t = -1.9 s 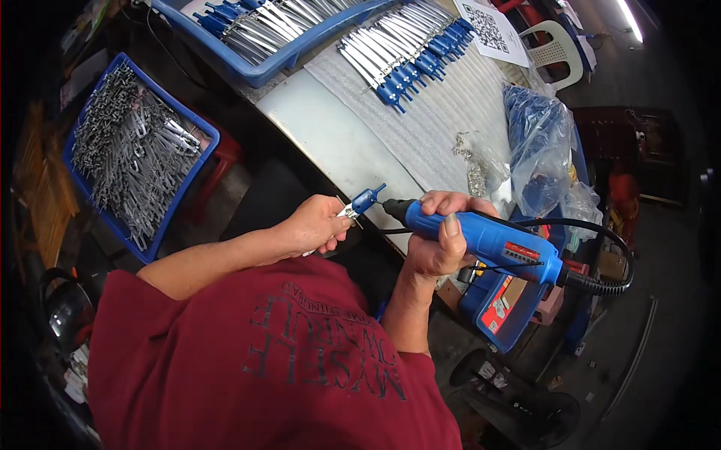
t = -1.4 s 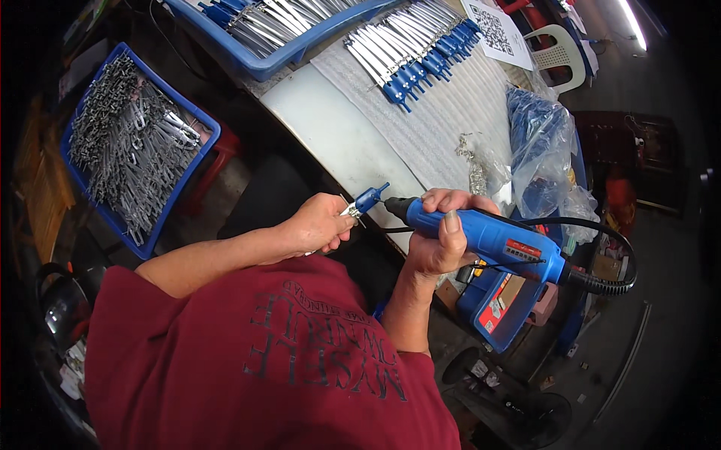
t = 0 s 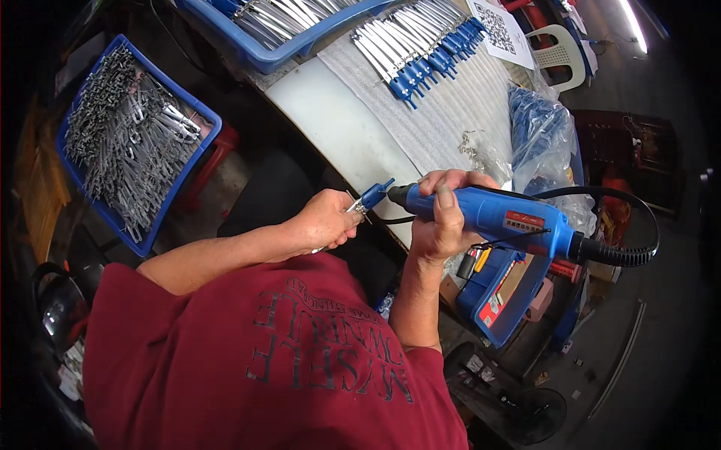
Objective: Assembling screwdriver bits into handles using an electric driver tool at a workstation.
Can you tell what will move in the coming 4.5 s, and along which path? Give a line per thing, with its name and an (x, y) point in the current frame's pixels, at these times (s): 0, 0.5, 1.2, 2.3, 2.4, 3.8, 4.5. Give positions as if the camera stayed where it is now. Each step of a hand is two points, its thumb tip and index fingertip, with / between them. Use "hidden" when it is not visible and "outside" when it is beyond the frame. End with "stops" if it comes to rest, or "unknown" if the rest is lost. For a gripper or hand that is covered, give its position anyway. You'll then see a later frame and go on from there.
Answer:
blue electric driver tool: (490, 214) (489, 210) (489, 186) (499, 239) (499, 237) (497, 235) (500, 242)
metal piece with blue tip: (355, 208) (355, 206) (356, 202) outside outside hidden hidden
right hand: (443, 191)/(479, 170) (441, 192)/(478, 168) (427, 166)/(466, 147) (474, 224)/(501, 207) (474, 224)/(500, 206) (470, 220)/(498, 203) (472, 227)/(498, 209)

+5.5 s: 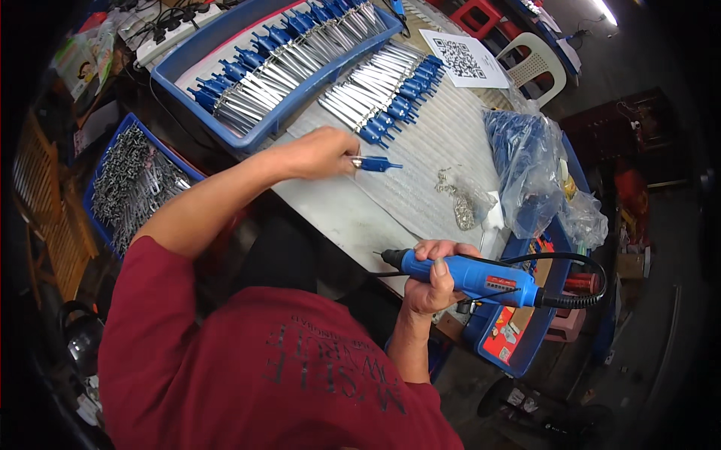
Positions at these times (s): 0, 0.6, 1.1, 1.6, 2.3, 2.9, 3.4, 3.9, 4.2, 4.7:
blue electric driver tool: (471, 277) (466, 270) (459, 265) (450, 258) (434, 244) (442, 242) (433, 236) (443, 241) (474, 270) (474, 270)
metal piece with blue tip: (351, 161) (337, 255) (337, 255) (337, 256) (338, 254) (338, 254) (338, 257) (339, 252) (331, 246) (249, 58)
left hand: (347, 168)/(349, 160) (340, 265)/(336, 273) (342, 265)/(342, 274) (343, 265)/(342, 274) (345, 267)/(342, 277) (346, 265)/(344, 275) (345, 267)/(340, 280) (346, 265)/(344, 273) (341, 252)/(342, 252) (281, 45)/(282, 53)

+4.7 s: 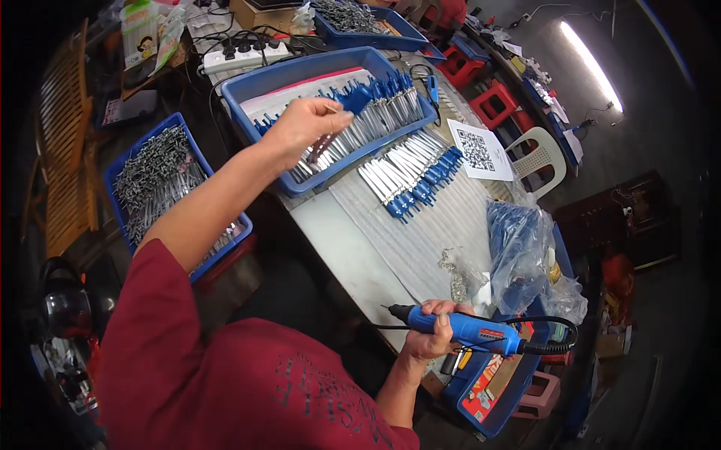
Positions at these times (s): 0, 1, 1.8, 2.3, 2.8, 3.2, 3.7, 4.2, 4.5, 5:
metal piece with blue tip: (336, 124) (332, 121) (322, 119) (318, 118) (314, 119) (317, 123) (318, 126) hidden hidden hidden
left hand: (352, 117)/(348, 123) (334, 113)/(326, 119) (320, 106)/(313, 112) (315, 98)/(307, 106) (311, 100)/(305, 108) (313, 107)/(306, 112) (314, 112)/(301, 113) (315, 109)/(307, 94) (382, 186)/(384, 181) (373, 193)/(376, 187)

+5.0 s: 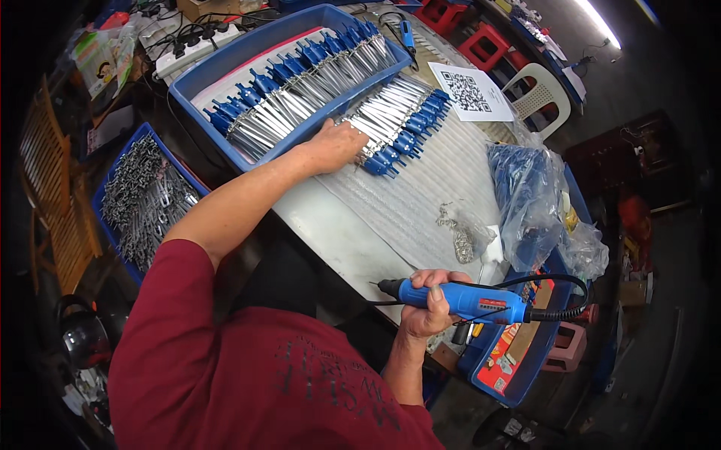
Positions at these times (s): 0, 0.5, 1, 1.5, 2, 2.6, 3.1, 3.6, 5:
blue electric driver tool: (465, 300) (465, 304) (463, 304) (457, 302) (454, 299) (444, 294) (432, 282) (436, 285) (469, 308)
metal piece with blue tip: (357, 154) (360, 216) (342, 283) (341, 286) (342, 286) (342, 288) (344, 288) (344, 288) (340, 279)
left hand: (352, 154)/(354, 148) (353, 221)/(349, 223) (343, 292)/(340, 301) (341, 295)/(338, 303) (343, 295)/(339, 304) (344, 295)/(338, 304) (347, 296)/(340, 305) (348, 296)/(343, 305) (345, 287)/(340, 295)
right hand: (436, 292)/(459, 272) (440, 295)/(464, 274) (439, 294)/(464, 275) (430, 295)/(456, 270) (421, 289)/(455, 267) (408, 282)/(441, 259) (390, 265)/(429, 250) (398, 271)/(431, 249) (437, 293)/(475, 273)

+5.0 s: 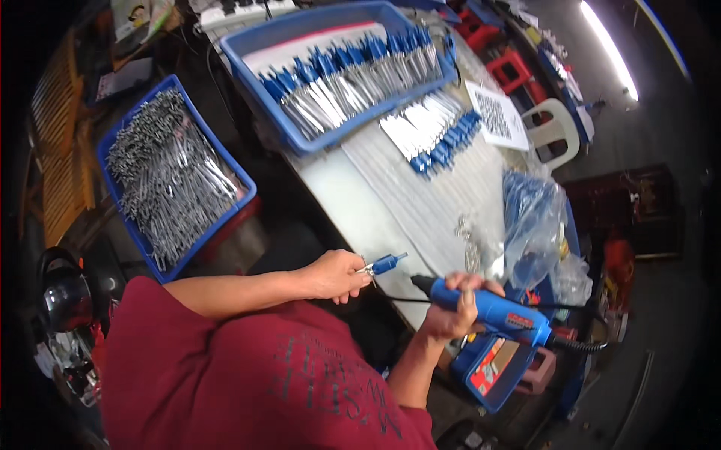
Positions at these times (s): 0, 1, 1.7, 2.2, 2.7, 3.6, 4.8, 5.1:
blue electric driver tool: (490, 309) (483, 307) (481, 305) (481, 308) (483, 310) (482, 313) (475, 301) (473, 297)
metal piece with blue tip: (366, 270) (351, 67) hidden hidden hidden hidden hidden hidden
metal piece with blue tip: hidden (403, 152) (403, 152) (403, 152) (400, 148) (395, 217) (360, 275) (361, 276)
left hand: (369, 279)/(361, 286) (353, 64)/(349, 65) (323, 57)/(329, 57) (395, 107)/(405, 102) (394, 142)/(398, 142) (393, 223)/(385, 226) (360, 285)/(356, 294) (361, 285)/(356, 294)
right hand: (466, 293)/(498, 280) (460, 292)/(484, 279) (458, 291)/(481, 278) (456, 295)/(486, 279) (459, 298)/(485, 281) (460, 300)/(482, 287) (446, 289)/(477, 270) unknown

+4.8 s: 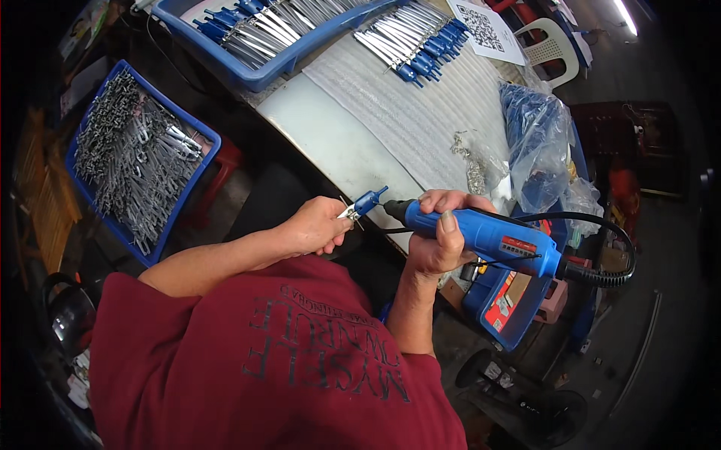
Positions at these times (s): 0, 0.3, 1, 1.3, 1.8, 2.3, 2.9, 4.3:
blue electric driver tool: (483, 233) (480, 228) (472, 216) (474, 204) (475, 212) (470, 200) (476, 216) (486, 240)
metal piece with blue tip: (348, 211) (349, 212) (350, 216) (351, 215) (350, 214) (351, 214) (351, 212) (267, 3)
left hand: (350, 223)/(346, 234) (350, 223)/(346, 234) (350, 225)/(346, 234) (351, 226)/(347, 235) (352, 225)/(347, 233) (353, 224)/(346, 236) (352, 224)/(348, 232) outside/(263, 1)

